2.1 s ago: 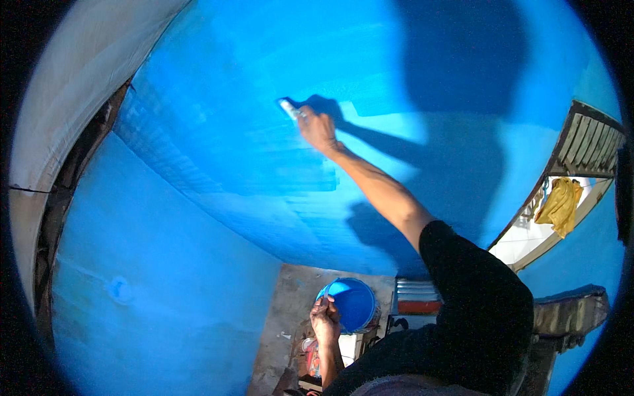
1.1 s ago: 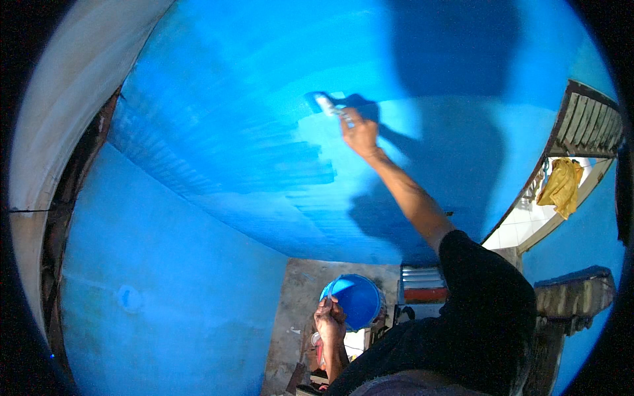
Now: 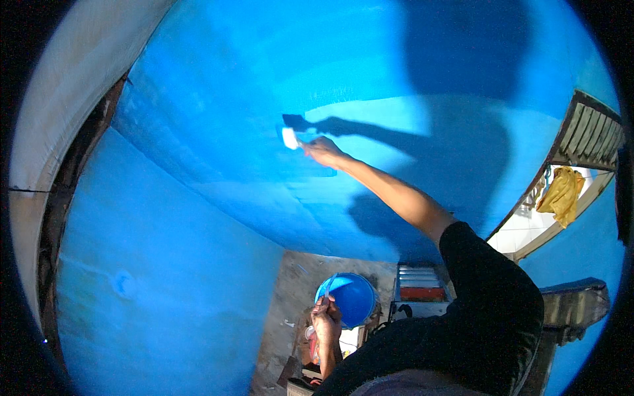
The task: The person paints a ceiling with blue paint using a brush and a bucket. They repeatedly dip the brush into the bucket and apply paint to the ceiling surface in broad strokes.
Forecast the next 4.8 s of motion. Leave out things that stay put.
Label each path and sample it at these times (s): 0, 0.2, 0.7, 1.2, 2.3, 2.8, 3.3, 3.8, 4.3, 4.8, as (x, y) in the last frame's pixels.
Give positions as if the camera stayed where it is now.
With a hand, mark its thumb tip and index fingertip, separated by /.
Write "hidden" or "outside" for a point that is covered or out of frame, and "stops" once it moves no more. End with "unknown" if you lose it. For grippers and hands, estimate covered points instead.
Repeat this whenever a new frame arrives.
paint brush: (296, 142) (285, 117) (403, 110) (289, 115) (425, 268) (393, 259) (405, 251) (415, 244) (425, 258) (417, 241)
bucket of blue paint: (348, 300) (347, 303) (351, 299) (352, 302) (373, 285) (393, 283) (405, 277) (402, 269) (395, 270) (406, 267)
left hand: (331, 299)/(334, 301) (326, 300)/(329, 303) (327, 298)/(333, 301) (327, 296)/(331, 301) (358, 271)/(363, 274) (388, 250)/(396, 256) (383, 247)/(388, 251) (394, 247)/(401, 253) (408, 239)/(414, 246) (383, 249)/(388, 254)
right hand: (302, 151)/(309, 156) (297, 129)/(299, 131) (410, 128)/(415, 130) (305, 127)/(304, 127) (452, 266)/(448, 258) (405, 267)/(402, 262) (413, 270)/(413, 262) (424, 257)/(425, 248) (438, 255)/(439, 249) (426, 260)/(428, 252)

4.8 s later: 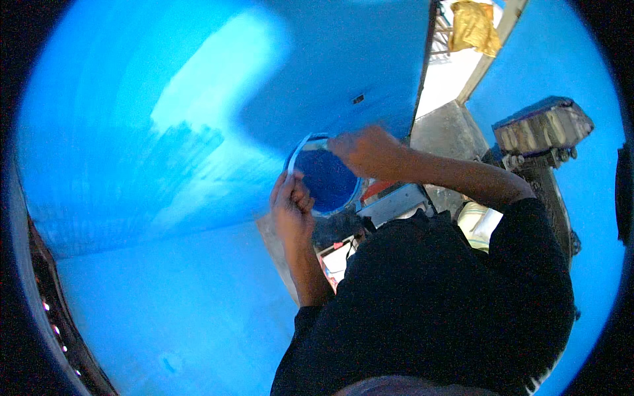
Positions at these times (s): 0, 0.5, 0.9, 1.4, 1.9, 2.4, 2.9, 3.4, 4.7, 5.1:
paint brush: (322, 145) (328, 179) (335, 146) (347, 155) (341, 165) (338, 150) (290, 18) outside outside outside
bucket of blue paint: (325, 178) (333, 175) (336, 175) (323, 179) (331, 169) (334, 164) (303, 190) (302, 200) (307, 198) (314, 196)
left hand: (288, 175)/(298, 176) (292, 162)/(300, 164) (308, 162)/(318, 164) (307, 158)/(320, 161) (303, 154)/(314, 156) (295, 157)/(304, 158) (271, 190)/(279, 192) (259, 206)/(268, 205) (261, 203)/(270, 204) (266, 202)/(274, 203)
right hand: (344, 157)/(341, 148) (333, 173)/(334, 168) (350, 156)/(347, 144) (353, 152)/(351, 142) (346, 158)/(346, 151) (354, 154)/(351, 143) (312, 23)/(314, 18) outside (352, 3)/outside outside

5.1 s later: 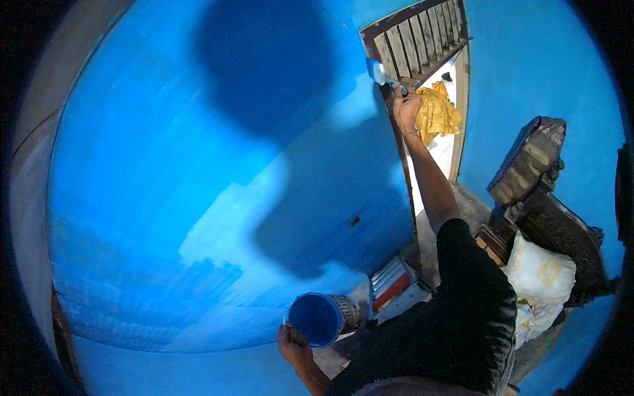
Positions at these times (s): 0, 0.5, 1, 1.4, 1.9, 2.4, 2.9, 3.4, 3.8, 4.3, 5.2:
paint brush: (386, 78) (366, 94) (333, 115) (370, 74) (289, 141) (357, 77) (290, 223) (316, 291) (317, 295) (318, 300) (350, 282)
bucket of blue paint: (321, 319) (320, 322) (319, 325) (313, 328) (325, 332) (319, 333) (306, 334) (300, 324) (322, 313) (336, 313) (328, 316)
left hand: (281, 327)/(288, 328) (282, 330)/(288, 331) (281, 331)/(288, 330) (292, 333)/(299, 333) (291, 341)/(297, 342) (283, 337)/(291, 339) (291, 325)/(302, 324) (287, 316)/(294, 314) (290, 309)/(297, 308) (298, 310)/(304, 308) (315, 291)/(326, 290)
right hand: (395, 86)/(399, 84) (377, 104)/(379, 100) (345, 126)/(345, 120) (371, 84)/(378, 85) (306, 142)/(306, 135) (361, 86)/(364, 83) (308, 208)/(307, 201) (319, 280)/(323, 274) (321, 305)/(321, 300) (324, 302)/(326, 296) (350, 282)/(349, 276)

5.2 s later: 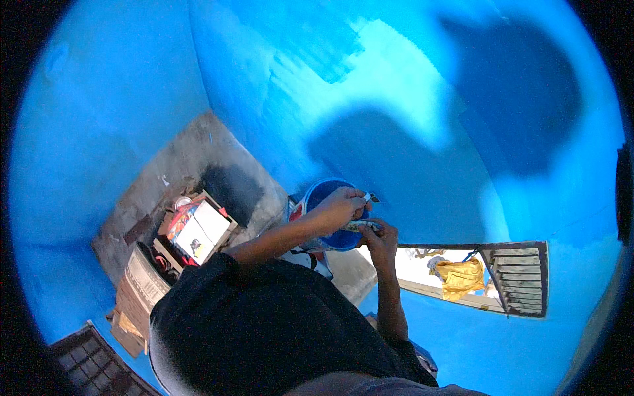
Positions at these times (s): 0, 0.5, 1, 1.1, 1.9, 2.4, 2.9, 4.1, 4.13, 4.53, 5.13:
paint brush: (359, 226) (351, 206) (349, 223) (360, 225) (350, 211) (360, 206) (358, 208) (449, 181) (451, 173) (471, 170) (452, 142)
bucket of blue paint: (332, 215) (344, 221) (342, 215) (345, 219) (360, 209) (353, 212) (353, 215) (333, 198) (331, 196) (310, 191) (309, 200)
left hand: (367, 201)/(367, 212) (346, 195)/(348, 203) (356, 201)/(358, 208) (359, 203)/(361, 211) (365, 183)/(367, 190) (354, 185)/(357, 193) (358, 185)/(360, 193) (326, 161)/(327, 169) (323, 161)/(324, 168) (302, 148)/(304, 156) (297, 157)/(299, 165)
right hand: (361, 227)/(363, 224) (349, 222)/(355, 214) (360, 226)/(360, 223) (361, 229)/(362, 225) (359, 216)/(359, 208) (356, 220)/(362, 209) (358, 217)/(361, 207) (442, 206)/(448, 200) (444, 195)/(449, 190) (465, 182)/(470, 181) (442, 159)/(452, 157)

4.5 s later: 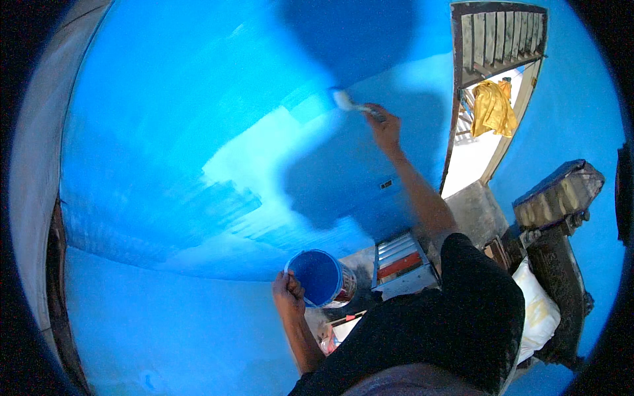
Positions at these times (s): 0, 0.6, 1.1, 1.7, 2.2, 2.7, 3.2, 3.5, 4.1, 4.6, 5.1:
paint brush: (353, 105) (315, 127) (446, 75) (461, 69) (453, 65) (465, 62) (404, 92) (412, 97) (337, 260) (342, 261) (341, 237)
bucket of blue paint: (319, 278) (327, 280) (324, 282) (329, 279) (328, 279) (326, 284) (328, 283) (332, 279) (319, 272) (335, 270) (332, 265)
left hand: (283, 273)/(289, 274) (289, 278)/(294, 279) (285, 281)/(292, 282) (286, 278)/(293, 278) (288, 277)/(295, 278) (287, 282)/(293, 283) (287, 280)/(293, 281) (298, 277)/(303, 276) (303, 255)/(313, 257) (318, 248)/(326, 248) (320, 250)/(328, 252)
right hand: (365, 114)/(365, 107) (333, 141)/(332, 130) (442, 83)/(446, 80) (461, 82)/(465, 78) (453, 76)/(456, 70) (464, 74)/(470, 71) (418, 104)/(419, 97) (430, 112)/(430, 105) (346, 257)/(340, 250) (343, 255)/(337, 249) (359, 236)/(350, 230)

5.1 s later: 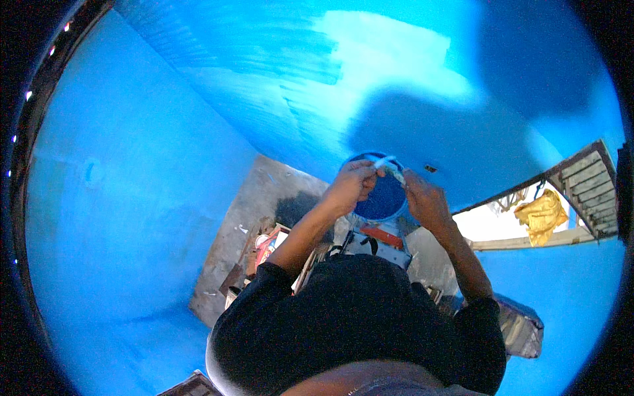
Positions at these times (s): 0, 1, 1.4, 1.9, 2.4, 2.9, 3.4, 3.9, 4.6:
paint brush: (394, 172) (381, 166) (375, 183) (401, 141) (333, 23) (371, 37) (431, 51) (395, 33) (393, 35)
bucket of blue paint: (373, 188) (370, 185) (369, 184) (349, 183) (310, 191) (317, 190) stops
left hand: (376, 166)/(380, 174) (360, 160)/(366, 165) (361, 157)/(366, 163) (322, 161)/(328, 165) (291, 171)/(297, 174) (291, 177)/(295, 180) (289, 176)/(295, 180) (286, 185)/(290, 187) (284, 182)/(288, 184)
right hand: (408, 187)/(407, 175) (391, 186)/(393, 179) (386, 190)/(382, 183) (420, 156)/(419, 144) (344, 35)/(345, 28) (381, 56)/(383, 47) (431, 72)/(436, 66) (372, 49)/(389, 42) (395, 54)/(395, 47)

